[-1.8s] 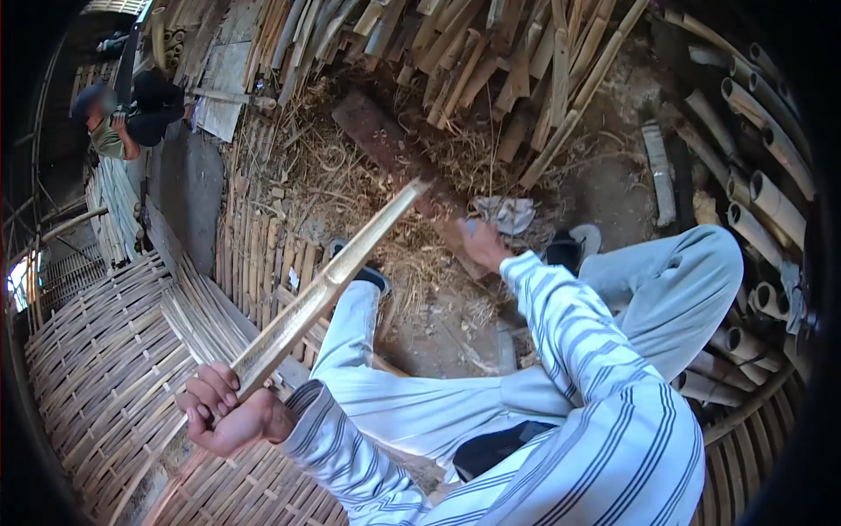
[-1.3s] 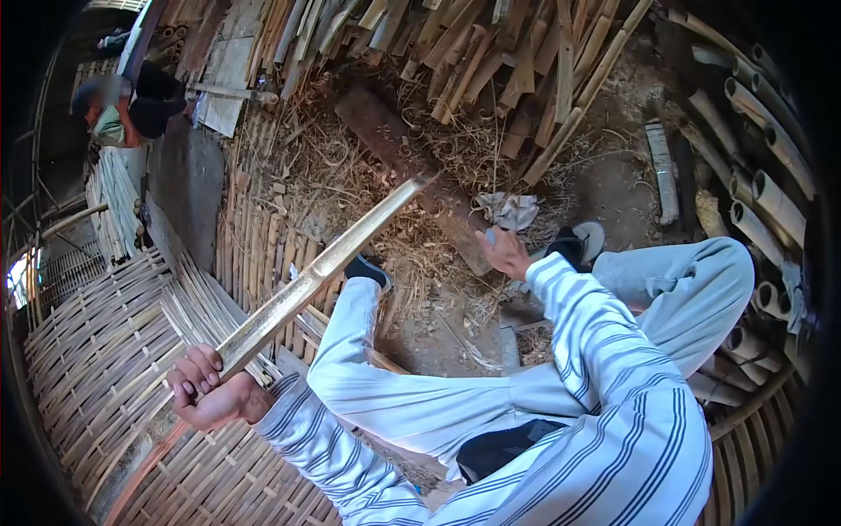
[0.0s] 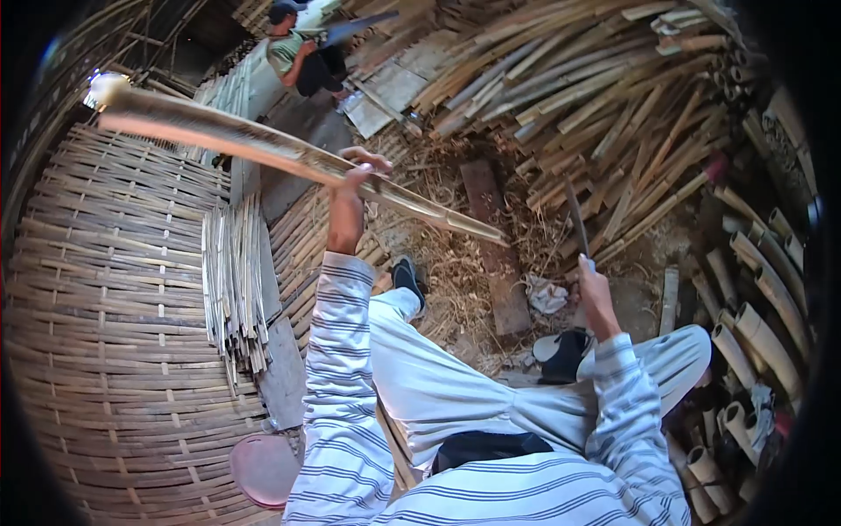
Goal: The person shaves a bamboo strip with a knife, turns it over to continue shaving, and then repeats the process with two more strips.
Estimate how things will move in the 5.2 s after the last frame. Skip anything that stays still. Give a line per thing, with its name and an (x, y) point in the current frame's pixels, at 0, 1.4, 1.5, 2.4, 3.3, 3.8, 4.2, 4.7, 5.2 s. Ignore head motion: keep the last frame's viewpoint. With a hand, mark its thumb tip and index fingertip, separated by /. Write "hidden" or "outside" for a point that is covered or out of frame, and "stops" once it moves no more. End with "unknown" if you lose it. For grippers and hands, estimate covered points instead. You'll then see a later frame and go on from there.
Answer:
wide split bamboo strip: (322, 167) (219, 342) (239, 365) (328, 375) (335, 376) (335, 376) hidden hidden hidden
knife with white handle: (580, 231) (590, 252) (587, 256) (578, 290) (591, 280) (651, 207) (698, 222) (706, 224) (707, 232)
left hand: (368, 166)/(370, 161) (158, 325)/(154, 318) (193, 337)/(182, 329) (325, 396)/(302, 388) (311, 389)/(305, 386) (242, 313)/(247, 312) (371, 15)/(384, 6) (603, 179)/(590, 167) (613, 169)/(599, 153)
right hand: (581, 258)/(579, 280) (593, 277)/(595, 280) (591, 279)/(593, 281) (578, 299)/(581, 304) (592, 297)/(594, 301) (633, 226)/(638, 235) (689, 213)/(688, 220) (705, 213)/(705, 223) (710, 219)/(710, 228)

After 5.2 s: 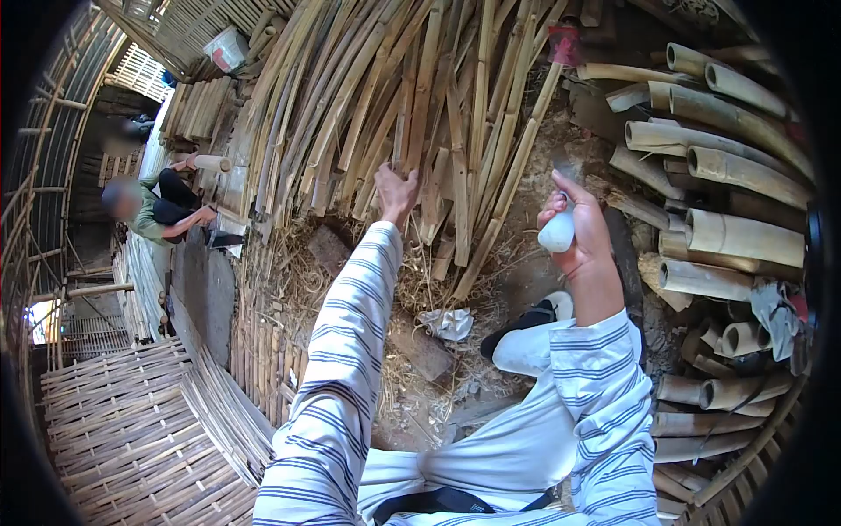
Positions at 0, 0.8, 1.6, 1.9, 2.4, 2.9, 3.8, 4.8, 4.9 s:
knife with white handle: (562, 197) (558, 187) (547, 212) (553, 209) (558, 216) (570, 222) (530, 175) (529, 181) (525, 182)
narrow pale bamboo strip: (459, 142) (456, 123) (433, 169) (420, 174) (388, 161) (444, 174) (442, 134) stops
left hand: (413, 173)/(389, 166) (477, 200)/(458, 193) (438, 272)/(440, 260) (424, 270)/(425, 255) (388, 245)/(383, 246) (450, 271)/(444, 265) (417, 149)/(397, 146) (313, 183)/(297, 177) (302, 182)/(292, 177)
right hand: (557, 172)/(565, 186) (553, 169)/(561, 183) (539, 183)/(549, 194) (544, 180)/(553, 190) (553, 184)/(561, 196) (566, 189)/(572, 198) (520, 174)/(530, 182) (524, 184)/(535, 187) (519, 185)/(531, 188)

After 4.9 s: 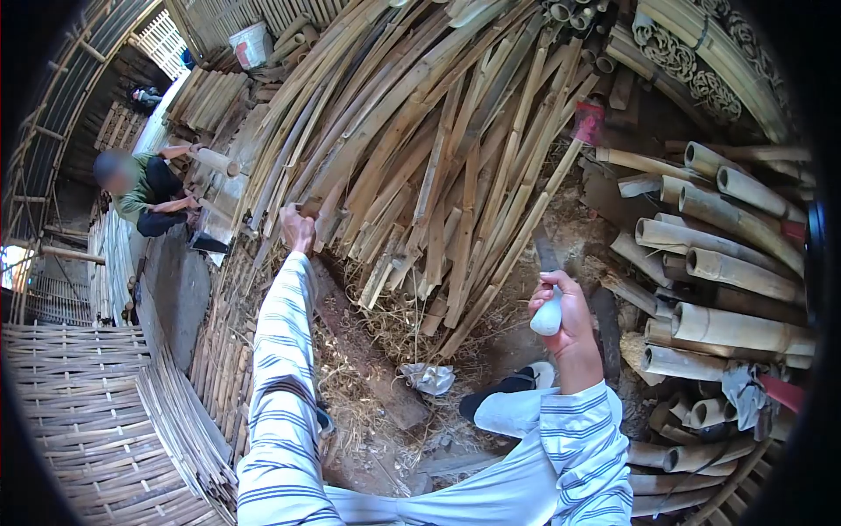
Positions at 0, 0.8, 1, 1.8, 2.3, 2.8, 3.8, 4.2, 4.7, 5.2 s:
knife with white handle: (549, 272) (553, 297) (558, 307) (552, 315) (529, 334) stops
long wide bamboo strip: (368, 131) (384, 117) (422, 140) (164, 388) (199, 512) (179, 471) (164, 482) (154, 449) (156, 424) (152, 430)
left hand: (311, 215)/(301, 207) (265, 225)/(271, 224) (296, 264)/(304, 258) unknown
right hand: (544, 275)/(553, 278) (548, 278)/(554, 284) (554, 283)/(560, 289) (550, 289)/(555, 295) (521, 310)/(527, 314) stops

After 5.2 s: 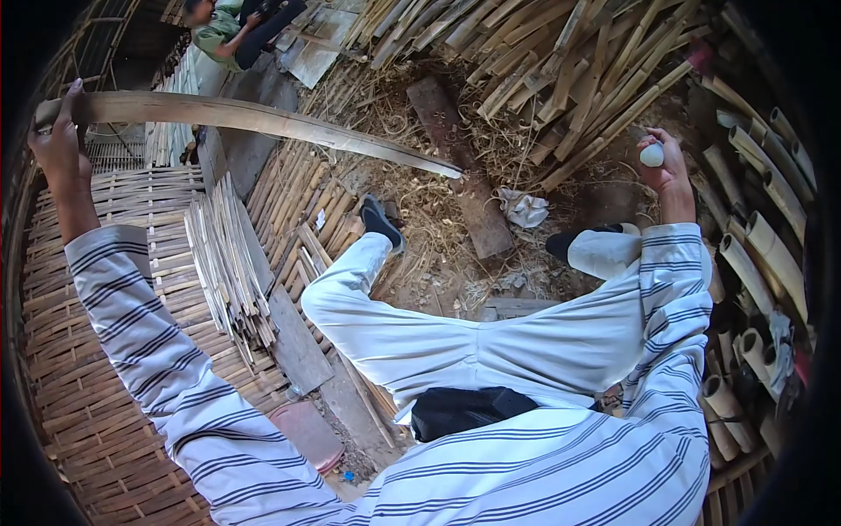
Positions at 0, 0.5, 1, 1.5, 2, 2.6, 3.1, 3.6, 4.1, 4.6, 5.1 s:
knife with white handle: (652, 150) (652, 151) (652, 150) (650, 149) (642, 138) (642, 141) (641, 138) (641, 142) (643, 144) (639, 108) (570, 145)
long wide bamboo strip: (250, 116) (256, 109) (257, 100) (254, 97) (250, 110) (247, 140) (235, 145) (227, 142) (238, 145) (237, 159) (255, 182)
left hand: (78, 87)/(58, 95) (93, 69)/(57, 96) (96, 51)/(65, 74) unknown
right hand: (648, 127)/(650, 131) (650, 126)/(654, 134) (649, 127)/(653, 132) (648, 126)/(651, 131) (637, 123)/(639, 128) (637, 124)/(640, 129) (638, 124)/(642, 130) (636, 126)/(640, 130) (639, 126)/(641, 130) (623, 121)/(626, 129) (566, 137)/(565, 157)

